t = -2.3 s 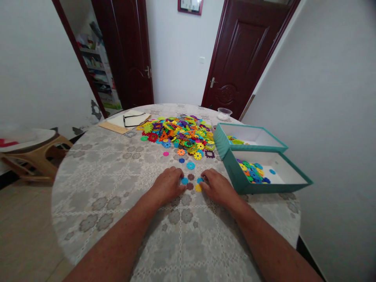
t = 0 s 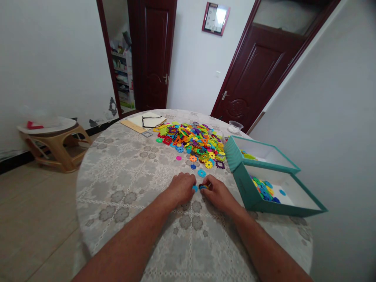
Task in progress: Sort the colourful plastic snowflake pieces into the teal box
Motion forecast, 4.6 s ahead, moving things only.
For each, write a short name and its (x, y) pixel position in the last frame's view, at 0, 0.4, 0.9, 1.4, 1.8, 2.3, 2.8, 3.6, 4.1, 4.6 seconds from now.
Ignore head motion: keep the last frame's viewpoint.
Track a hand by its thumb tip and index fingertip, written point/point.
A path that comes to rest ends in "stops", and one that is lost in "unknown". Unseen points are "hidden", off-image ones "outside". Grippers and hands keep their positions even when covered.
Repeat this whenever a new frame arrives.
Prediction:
small light blue disc: (194, 188) (201, 189) (254, 166) hidden hidden hidden hidden hidden hidden hidden
small light blue disc: (203, 187) (201, 190) (252, 167) hidden hidden hidden hidden hidden hidden hidden
light blue snowflake: (201, 173) (201, 173) (201, 173) (201, 173) (201, 173) (203, 172) (202, 176) (206, 179) (227, 168) hidden
small dark blue disc: (193, 166) (193, 166) (193, 166) (193, 166) (193, 166) (200, 172) (199, 177) hidden hidden hidden
left hand: (191, 190)/(195, 186) (193, 189)/(198, 189) (190, 175)/(194, 173) (190, 175)/(192, 168) (200, 174)/(192, 165) (200, 176)/(202, 172) (199, 180)/(202, 177) (204, 184)/(206, 182) (225, 172)/(225, 169) (225, 159)/(228, 157)
right hand: (204, 189)/(203, 186) (202, 193)/(197, 191) (250, 169)/(249, 168) (221, 180)/(215, 177) (207, 183)/(205, 181) (209, 180)/(207, 173) (208, 179)/(206, 181) (210, 181)/(211, 185) (207, 184)/(203, 178) unknown

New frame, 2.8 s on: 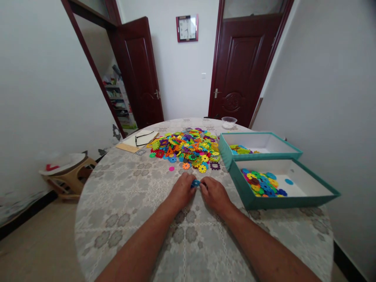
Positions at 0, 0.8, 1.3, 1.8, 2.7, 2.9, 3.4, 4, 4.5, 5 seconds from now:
light blue snowflake: (196, 183) (197, 186) (214, 171) hidden hidden hidden hidden hidden hidden hidden
purple square frame piece: (215, 166) (215, 166) (215, 166) (215, 166) (215, 166) hidden hidden hidden (208, 194) (207, 195)
yellow snowflake: (203, 168) (203, 168) (203, 168) (203, 168) (203, 168) (202, 169) hidden hidden hidden (208, 193)
left hand: (193, 188)/(196, 184) (196, 192)/(198, 190) (213, 175)/(213, 172) (212, 161)/(216, 159) (195, 170)/(191, 159) (197, 173)/(194, 160) (197, 183)/(195, 169) (190, 197)/(186, 197) (192, 202)/(194, 186) (190, 199)/(194, 189)

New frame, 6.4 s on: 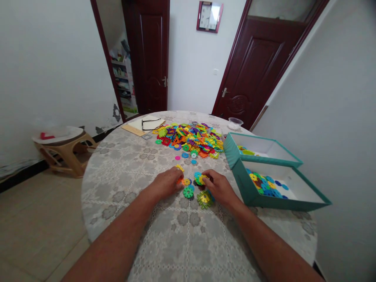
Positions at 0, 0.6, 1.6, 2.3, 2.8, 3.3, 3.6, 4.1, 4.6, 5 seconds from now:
purple square frame piece: (214, 186) (214, 186) (214, 186) (214, 186) (214, 186) (213, 187) (212, 188) (211, 188) (211, 179) (204, 175)
orange snowflake: (186, 182) hidden hidden hidden (178, 181) (179, 183) (180, 184) stops
yellow snowflake: (203, 179) (199, 184) (195, 183) (251, 157) hidden hidden hidden hidden hidden hidden
olive green toothed ring: (205, 200) (205, 200) (205, 200) (205, 200) (205, 200) (205, 200) (199, 195) (173, 165) (177, 170) (175, 171)
left hand: (181, 186)/(182, 182) (182, 187)/(185, 182) (184, 185)/(184, 180) (179, 184)/(182, 182) (177, 184)/(178, 181) (195, 200)/(197, 187) (197, 201)/(198, 191) (173, 164)/(171, 167) (176, 170)/(173, 168) (171, 169)/(171, 165)
right hand: (204, 179)/(200, 179) (201, 181)/(200, 182) (195, 181)/(192, 175) (250, 158)/(254, 159) (247, 162)/(243, 162) (213, 200)/(207, 194) (213, 194)/(209, 192) (217, 188)/(214, 186) (215, 179)/(212, 177) (206, 177)/(203, 176)

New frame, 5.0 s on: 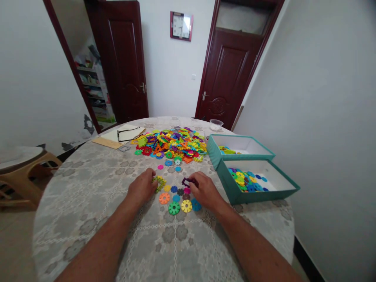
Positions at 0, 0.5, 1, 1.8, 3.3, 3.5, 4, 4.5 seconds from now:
purple square frame piece: (187, 183) (187, 178) (178, 186) hidden (234, 151) stops
orange snowflake: (164, 198) (164, 198) (164, 198) (164, 198) (165, 201) (163, 202) (161, 201) (166, 189)
yellow square frame piece: (159, 183) (166, 178) (177, 185) hidden hidden hidden hidden hidden
olive green toothed ring: (159, 183) (165, 178) (176, 185) hidden hidden hidden hidden hidden
pale yellow snowflake: (186, 206) (186, 206) (186, 206) (186, 206) (180, 210) (176, 215) (171, 214) hidden
light blue snowflake: (196, 204) (196, 204) (196, 204) (196, 204) (184, 212) (180, 214) (174, 212) (227, 168)
left hand: (154, 182)/(154, 177) (163, 176)/(163, 172) (173, 186)/(175, 183) (165, 211)/(171, 200) (162, 208)/(167, 197) (162, 208)/(164, 200) (160, 210)/(160, 200) (168, 192)/(169, 190)
right hand: (191, 184)/(188, 183) (191, 180)/(189, 178) (178, 193)/(178, 187) (232, 145)/(229, 141) (188, 212)/(189, 207) (182, 216)/(177, 204) (179, 214)/(176, 208) (228, 167)/(222, 160)

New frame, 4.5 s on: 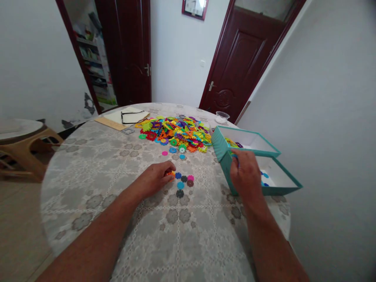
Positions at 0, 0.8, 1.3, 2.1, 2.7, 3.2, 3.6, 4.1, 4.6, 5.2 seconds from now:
orange snowflake: (171, 174) (173, 174) (174, 177) (183, 176) (245, 156) (246, 172) stops
small pink disc: (191, 178) (191, 178) (191, 178) (191, 178) (191, 178) (191, 178) (191, 180) (187, 181) (184, 186) (190, 188)
small dark blue disc: (178, 175) (178, 175) (178, 175) (178, 175) (177, 175) (178, 177) (181, 194) (181, 194) (170, 192) (171, 188)
left hand: (173, 177)/(174, 175) (172, 179)/(176, 174) (174, 180)/(177, 173) (181, 180)/(187, 163) (175, 178)/(178, 174) (176, 179)/(178, 177) (176, 199)/(181, 190) (178, 198)/(181, 192) (166, 200)/(169, 196) (167, 195)/(172, 189)
right hand: (236, 159)/(230, 151) (191, 184)/(191, 184) (187, 182)/(184, 178) (185, 178)/(183, 177) (246, 158)/(244, 152) (193, 181)/(192, 177) (192, 182)/(191, 178) (188, 184)/(185, 183) (183, 189)/(180, 185) (190, 192)/(183, 186)

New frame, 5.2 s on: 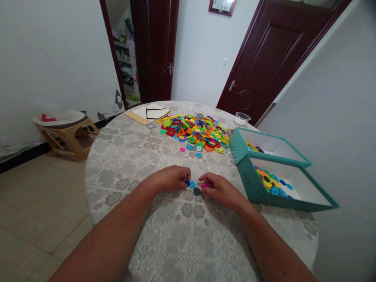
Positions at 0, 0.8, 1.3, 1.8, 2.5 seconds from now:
small dark blue disc: (187, 183) (189, 183) (188, 180) (193, 187) (199, 178)
small light blue disc: (192, 184) (192, 184) (192, 184) (195, 191) hidden
left hand: (183, 188)/(188, 183) (186, 188)/(191, 186) (185, 187)/(190, 186) (188, 194)/(192, 194) (198, 181)/(196, 181)
right hand: (205, 189)/(199, 183) (201, 194)/(193, 187) (200, 194)/(195, 190) (201, 194)/(200, 193) (201, 183)/(202, 184)

